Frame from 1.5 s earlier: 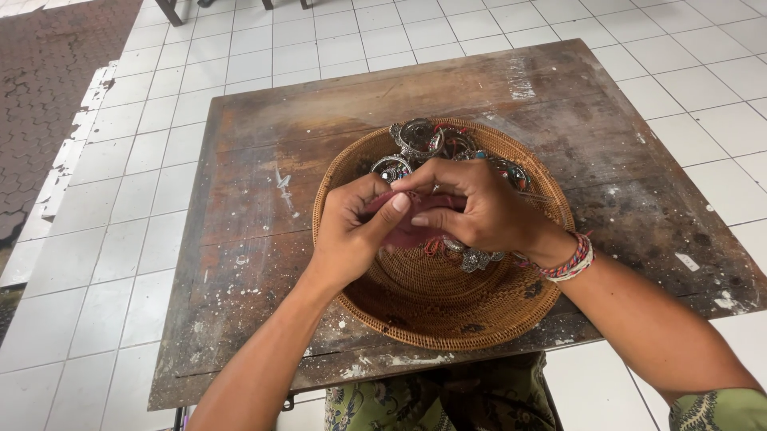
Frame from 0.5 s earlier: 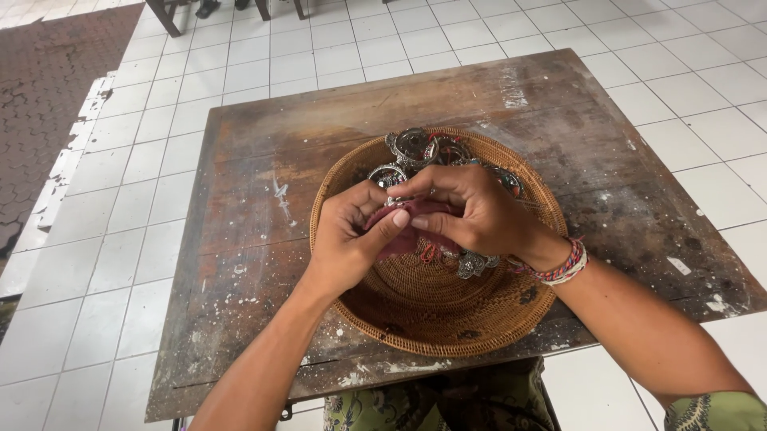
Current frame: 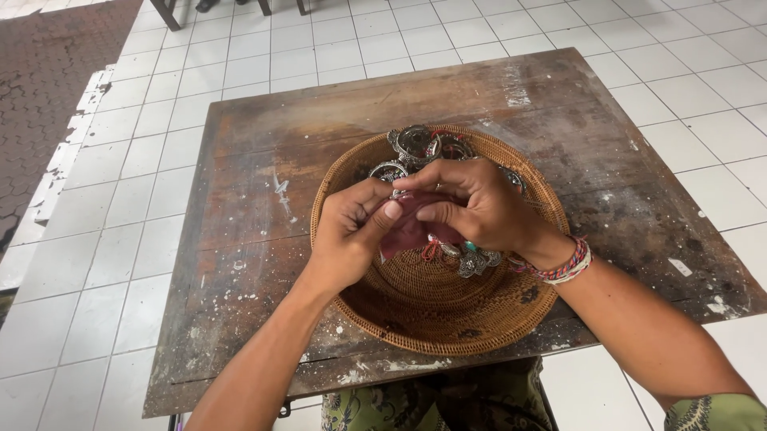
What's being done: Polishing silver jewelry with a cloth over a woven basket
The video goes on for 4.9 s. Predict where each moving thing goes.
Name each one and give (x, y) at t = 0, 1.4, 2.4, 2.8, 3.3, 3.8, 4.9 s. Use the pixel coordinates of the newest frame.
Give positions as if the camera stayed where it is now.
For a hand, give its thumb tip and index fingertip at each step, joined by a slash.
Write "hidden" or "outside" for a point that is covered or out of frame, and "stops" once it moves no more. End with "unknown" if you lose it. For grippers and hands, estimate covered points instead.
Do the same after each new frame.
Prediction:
maroon polishing cloth: (412, 223) (417, 225) (420, 217) (425, 215) (414, 217) (428, 199) (417, 205)
left hand: (402, 205)/(409, 205) (406, 212)/(403, 208) (403, 210)/(408, 202) (410, 217)/(411, 210) (403, 201)/(406, 203) (393, 196)/(397, 196) (409, 218)/(407, 215)
right hand: (419, 216)/(402, 190) (419, 198)/(401, 188) (423, 187)/(413, 182) (424, 182)/(412, 181) (415, 207)/(408, 199) (436, 173)/(423, 170) (424, 196)/(426, 200)

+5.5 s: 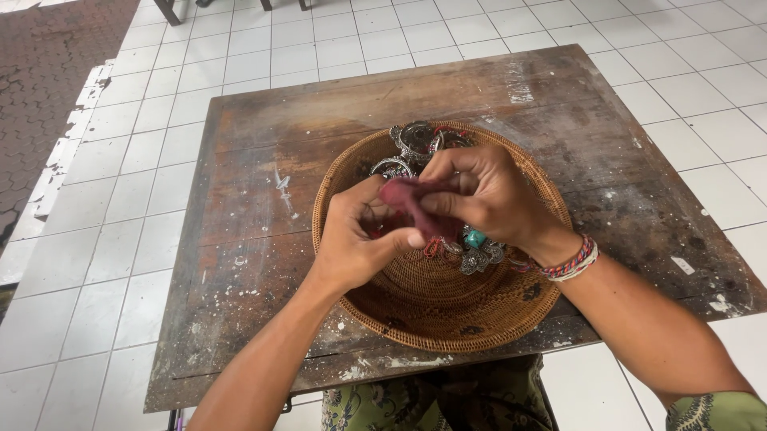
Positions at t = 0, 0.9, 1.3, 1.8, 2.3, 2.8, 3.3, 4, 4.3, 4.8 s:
maroon polishing cloth: (417, 205) (413, 201) (412, 201) (411, 165) (417, 151) (414, 156) (409, 157) (413, 155) (416, 156) (417, 149)
left hand: (424, 240)/(408, 216) (411, 204)/(405, 209) (414, 204)/(413, 203) (413, 148)/(426, 157) (414, 149)/(421, 146) (412, 157)/(420, 165) (409, 157)/(408, 173) (412, 156)/(406, 176) (410, 157)/(409, 175) (411, 156)/(412, 170)
right hand: (420, 194)/(426, 193) (418, 204)/(415, 196) (419, 201)/(416, 191) (414, 167)/(418, 156) (422, 150)/(422, 136) (422, 155)/(420, 142) (412, 168)/(414, 152) (416, 165)/(416, 150) (411, 175)/(411, 154) (431, 138)/(435, 136)

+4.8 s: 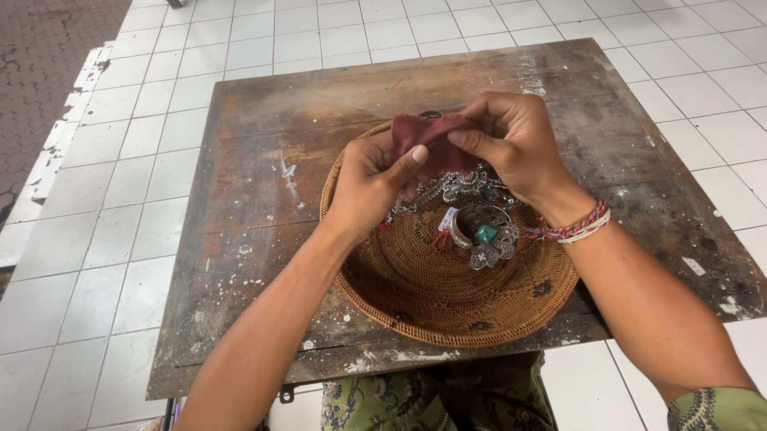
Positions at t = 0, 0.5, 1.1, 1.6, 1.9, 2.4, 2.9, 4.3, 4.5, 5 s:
maroon polishing cloth: (433, 142) (433, 145) (433, 151) (431, 156) (431, 156) (432, 160) (432, 160) (431, 160) (430, 163) (438, 146)
left hand: (427, 149)/(427, 163) (424, 144)/(425, 158) (431, 154)/(430, 160) (427, 143)/(433, 163) (426, 143)/(440, 148) (430, 153)/(441, 147) (427, 151)/(438, 148) (427, 149)/(437, 148) (426, 150)/(432, 157) (436, 155)/(429, 164)
right hand: (448, 131)/(452, 129) (441, 141)/(442, 132) (438, 156)/(439, 128) (432, 157)/(433, 131) (431, 157)/(432, 134) (433, 158)/(433, 132) (433, 156)/(432, 132) (431, 161)/(432, 135) (429, 169)/(431, 142) (447, 130)/(447, 128)

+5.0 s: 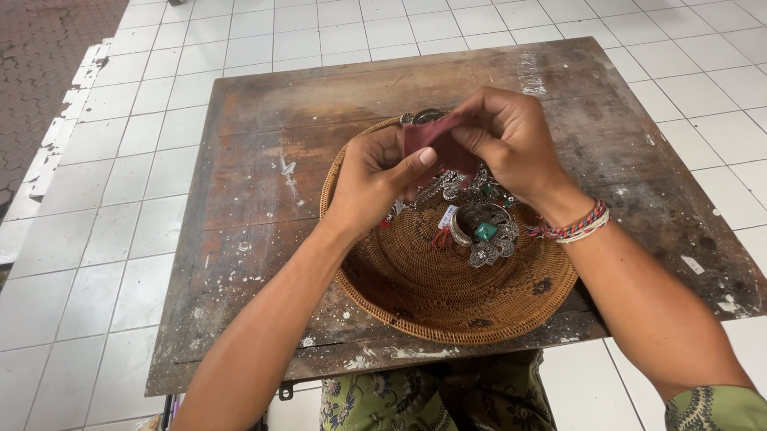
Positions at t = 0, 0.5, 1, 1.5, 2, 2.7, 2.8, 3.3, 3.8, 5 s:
maroon polishing cloth: (440, 144) (446, 144) (457, 122) (473, 111) (457, 126) (438, 145) (441, 147) (453, 155) stops
silver ring with white tag: hidden hidden hidden (408, 136) (418, 137) (420, 143) (424, 145) (430, 150) (432, 151) (436, 152)
left hand: (438, 152)/(430, 162) (432, 157)/(434, 141) (424, 142)/(422, 160) (417, 139)/(420, 136) (425, 146)/(426, 150) (428, 149)/(429, 157) (429, 151)/(429, 153) (431, 156)/(427, 157) (430, 154)/(430, 155) (438, 162)/(435, 158)
right hand: (448, 127)/(449, 126) (457, 125)/(458, 122) (477, 99)/(479, 99) (486, 94)/(489, 88) (464, 129)/(474, 111) (441, 148)/(441, 137) (436, 146)/(436, 132) (440, 153)/(445, 147) (441, 153)/(455, 150) (440, 140)/(453, 149)

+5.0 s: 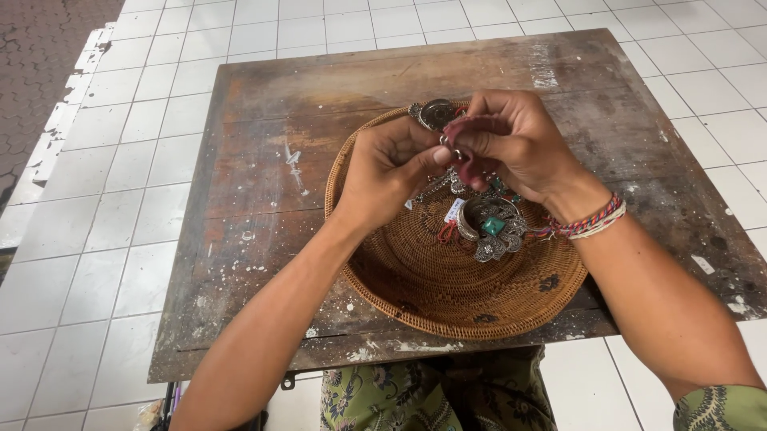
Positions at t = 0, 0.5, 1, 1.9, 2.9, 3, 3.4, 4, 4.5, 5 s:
silver ring with white tag: (447, 142) (441, 137) (440, 134) (438, 128) (443, 142) (443, 143) stops
left hand: (449, 152)/(446, 148) (453, 150)/(445, 137) (447, 162)/(442, 160) (436, 135)/(431, 124) (440, 147)/(447, 138) (436, 144)/(448, 134) (435, 148)/(445, 135) (440, 148)/(449, 131) stops
right hand: (453, 129)/(465, 140) (452, 127)/(457, 131) (442, 140)/(455, 148) (447, 148)/(453, 125) (452, 130)/(456, 132) (454, 135)/(450, 136) (461, 144)/(461, 142) (459, 134)/(461, 133) (459, 140)/(458, 132) (460, 146)/(455, 129)

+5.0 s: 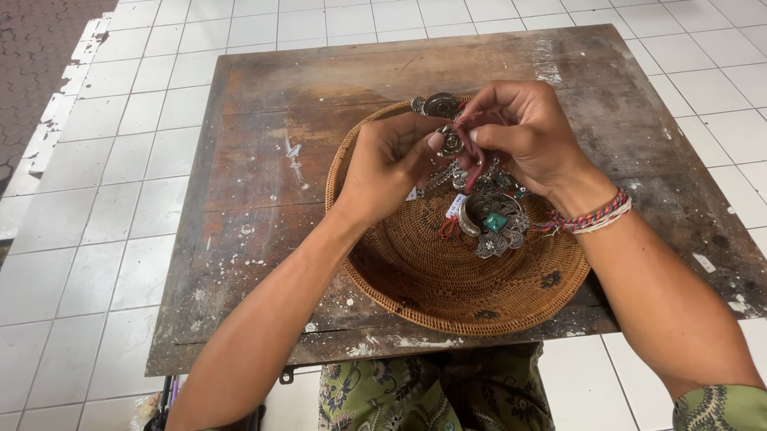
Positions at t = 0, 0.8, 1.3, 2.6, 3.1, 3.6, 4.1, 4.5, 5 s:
maroon polishing cloth: (475, 141) (465, 149) (461, 150) (464, 141) (461, 152) stops
left hand: (441, 138)/(452, 121) (440, 131)/(433, 150) (439, 131)/(431, 154) (441, 153)/(456, 155) (433, 158)/(448, 157) (439, 154)/(451, 154) (435, 157)/(446, 162) (429, 159)/(450, 159) (429, 159)/(452, 157)
right hand: (466, 139)/(460, 122) (443, 150)/(456, 121) (443, 153)/(454, 129) (455, 120)/(477, 129) (451, 140)/(464, 125) (452, 144)/(459, 135) (453, 138)/(459, 135) stops

